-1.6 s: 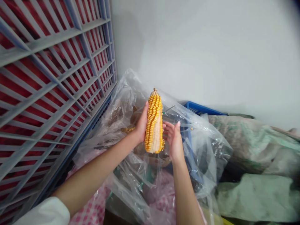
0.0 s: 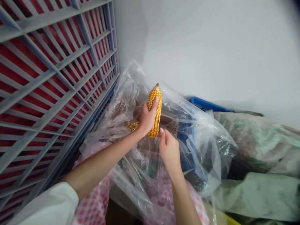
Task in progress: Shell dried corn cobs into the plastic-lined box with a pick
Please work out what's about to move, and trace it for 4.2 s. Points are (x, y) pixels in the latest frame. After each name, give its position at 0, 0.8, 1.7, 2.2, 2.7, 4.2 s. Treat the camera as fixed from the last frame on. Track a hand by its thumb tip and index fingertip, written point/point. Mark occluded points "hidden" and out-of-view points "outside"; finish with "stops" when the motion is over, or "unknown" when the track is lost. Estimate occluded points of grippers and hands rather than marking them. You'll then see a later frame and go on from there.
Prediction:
dried yellow corn cob: (155, 111) hidden (179, 137) (186, 133) (187, 135) (176, 135)
green-handled metal pick: (160, 128) (196, 129) (197, 133) hidden hidden (193, 132)
right hand: (162, 130)/(158, 139) (201, 127)/(189, 134) (189, 136)/(181, 134) unknown

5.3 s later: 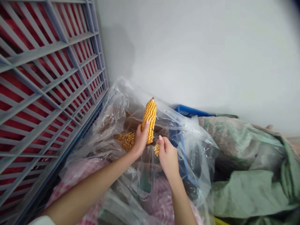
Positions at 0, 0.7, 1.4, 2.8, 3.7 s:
dried yellow corn cob: (150, 121) (152, 118) (163, 120) (157, 114) (160, 118)
green-handled metal pick: hidden hidden (161, 137) hidden (163, 142)
left hand: (147, 122)/(148, 127) (150, 122)/(147, 127) (149, 118)/(164, 125) (150, 116)/(158, 121) (157, 124)/(155, 126)
right hand: (160, 137)/(157, 146) (163, 140)/(160, 144) (161, 143)/(158, 145) (164, 147)/(161, 149) (164, 138)/(160, 148)

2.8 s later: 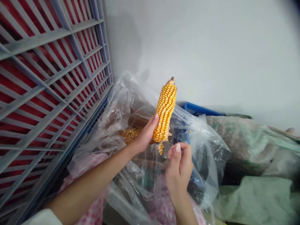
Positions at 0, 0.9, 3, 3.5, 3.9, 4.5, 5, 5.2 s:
dried yellow corn cob: (165, 111) (168, 115) hidden (153, 111) (166, 114) (170, 121) (165, 127) (162, 123)
green-handled metal pick: hidden (171, 142) (162, 132) (170, 134) (176, 139) (173, 137) (174, 132) (174, 130)
left hand: (157, 114)/(165, 118) (164, 122)/(161, 124) unknown
right hand: (173, 147)/(169, 149) (172, 137)/(167, 148) (164, 134)/(161, 141) (172, 132)/(168, 142) (177, 130)/(173, 141) (176, 131)/(171, 142) (169, 132)/(166, 136) (177, 130)/(174, 139)

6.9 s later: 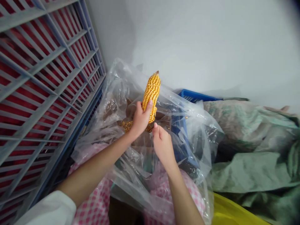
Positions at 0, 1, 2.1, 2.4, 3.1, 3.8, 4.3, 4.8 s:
dried yellow corn cob: (151, 97) (151, 108) (152, 101) (152, 105) (150, 96) (150, 91) (149, 100) (150, 103)
green-handled metal pick: hidden (157, 122) hidden hidden (155, 129) (151, 129) stops
right hand: (156, 125)/(155, 136) (160, 122)/(156, 132) (154, 128)/(152, 134) (154, 127)/(151, 131) (155, 122)/(154, 135) (151, 124)/(149, 137) (152, 120)/(148, 132) (153, 120)/(150, 133)

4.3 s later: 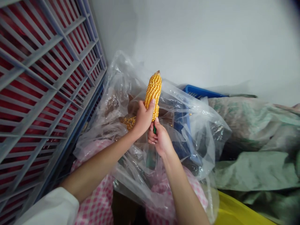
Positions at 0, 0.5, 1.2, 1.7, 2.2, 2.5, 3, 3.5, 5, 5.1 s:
dried yellow corn cob: (153, 96) (154, 99) (152, 98) (157, 91) (163, 88) (160, 95) (147, 94) (146, 90) hidden (142, 95)
green-handled metal pick: (155, 127) (156, 128) (178, 117) (178, 118) (175, 121) (173, 122) (159, 120) (152, 120) (169, 123) (156, 123)
left hand: (154, 99)/(149, 105) (154, 99)/(150, 106) (150, 93)/(157, 101) (153, 91)/(163, 95) (158, 95)/(168, 93) (159, 95)/(165, 96) (146, 86)/(151, 93) (143, 87)/(145, 92) unknown
right hand: (156, 117)/(152, 130) (158, 117)/(154, 130) (182, 113)/(172, 124) (183, 114)/(172, 126) (179, 116)/(169, 129) (177, 117)/(166, 130) (162, 122)/(160, 137) (153, 123)/(154, 137) (172, 119)/(164, 131) (160, 123)/(156, 135)

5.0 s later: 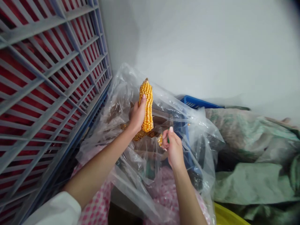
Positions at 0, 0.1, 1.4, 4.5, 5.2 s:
dried yellow corn cob: hidden (145, 104) (154, 100) hidden (155, 107)
green-handled metal pick: (169, 132) (157, 131) (153, 134) (156, 132) (157, 140)
right hand: (172, 128)/(165, 139) (161, 131)/(157, 143) (154, 134)/(154, 147) (158, 130)/(157, 144) (156, 131)/(156, 144)

